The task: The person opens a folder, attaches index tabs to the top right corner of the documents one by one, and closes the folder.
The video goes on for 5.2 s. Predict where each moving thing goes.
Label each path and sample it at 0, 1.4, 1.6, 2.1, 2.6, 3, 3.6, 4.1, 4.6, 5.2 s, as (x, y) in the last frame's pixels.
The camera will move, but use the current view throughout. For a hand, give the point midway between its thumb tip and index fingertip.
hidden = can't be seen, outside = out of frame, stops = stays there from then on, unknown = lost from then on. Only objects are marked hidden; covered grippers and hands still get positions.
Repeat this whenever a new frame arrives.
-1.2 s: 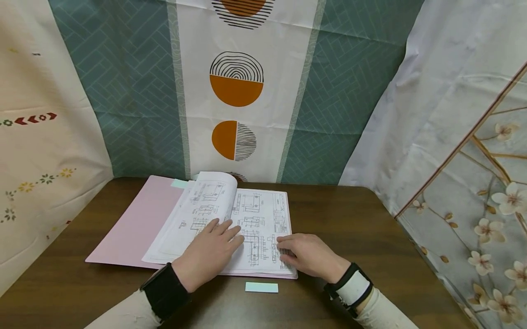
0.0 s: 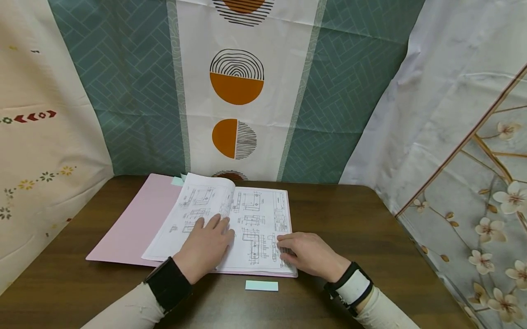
mint green index tab pad: (262, 285) (262, 285) (262, 285) (262, 285) (264, 285) (264, 286) (265, 281) (266, 283) (263, 256) (260, 236)
left hand: (223, 241) (254, 285) (254, 290) (253, 291) (252, 290) (252, 289) (254, 287) (253, 282) (252, 258) (249, 241)
right hand: (277, 252) (278, 251) (278, 251) (278, 251) (278, 252) (278, 252) (278, 252) (278, 251) (278, 242) (266, 237)

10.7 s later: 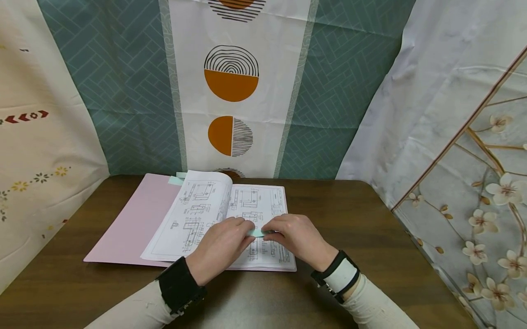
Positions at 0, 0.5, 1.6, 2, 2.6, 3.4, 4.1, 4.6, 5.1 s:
mint green index tab pad: (257, 233) (260, 234) (261, 234) (260, 236) (257, 237) (260, 273) (261, 282) stops
single mint green index tab: (258, 232) (258, 232) (259, 229) (261, 227) (266, 216) (267, 216) (267, 218) (269, 218) (274, 213)
left hand: (251, 237) (251, 238) (253, 237) (252, 239) (247, 241) (251, 272) (249, 284) (250, 251) (240, 243)
right hand: (261, 237) (263, 234) (263, 230) (263, 227) (269, 219) (268, 219) (269, 221) (272, 221) (277, 215)

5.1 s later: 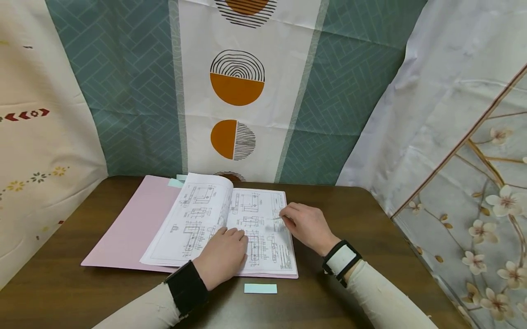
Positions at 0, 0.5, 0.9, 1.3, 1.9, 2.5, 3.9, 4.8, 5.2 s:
single mint green index tab: (277, 218) (281, 202) (280, 194) stops
left hand: (242, 248) (242, 250) (243, 251) (243, 251) (244, 250) (244, 250) (244, 250) (277, 214) (282, 209)
right hand: (280, 220) (285, 206) (283, 195) (284, 192) (284, 195) (287, 193) (285, 200) stops

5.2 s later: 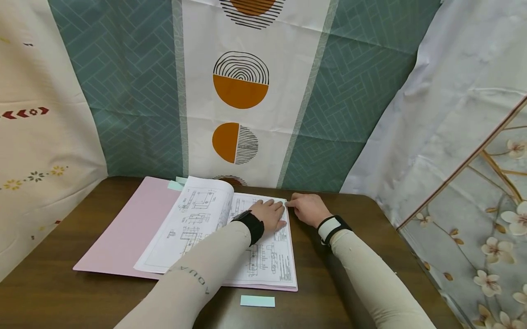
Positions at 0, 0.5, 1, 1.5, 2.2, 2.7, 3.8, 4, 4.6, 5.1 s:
left hand: (283, 216) (279, 211) (284, 218) (280, 212) (263, 229) (250, 266) (252, 277) (251, 278) (248, 271) (248, 261)
right hand: (288, 206) (288, 207) (289, 206) (289, 207) (291, 213) (284, 243) (282, 265) (282, 265) (289, 254) (286, 259)

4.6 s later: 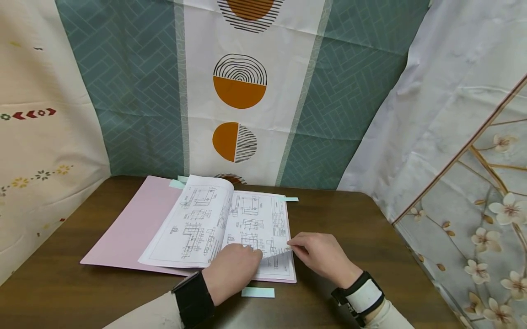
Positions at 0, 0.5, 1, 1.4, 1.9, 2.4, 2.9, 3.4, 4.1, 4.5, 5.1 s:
single mint green index tab: (289, 198) (290, 200) (261, 172) (235, 147) (182, 175) (178, 179) stops
technical drawing page: (258, 228) (257, 224) (245, 216) (230, 205) (209, 207) (197, 216) (192, 220) stops
left hand: (249, 264) (248, 255) (223, 241) (205, 245) (204, 240) (221, 245) (224, 246) (220, 246) (217, 247) (219, 247) (242, 258)
right hand: (288, 248) (285, 253) (281, 262) stops

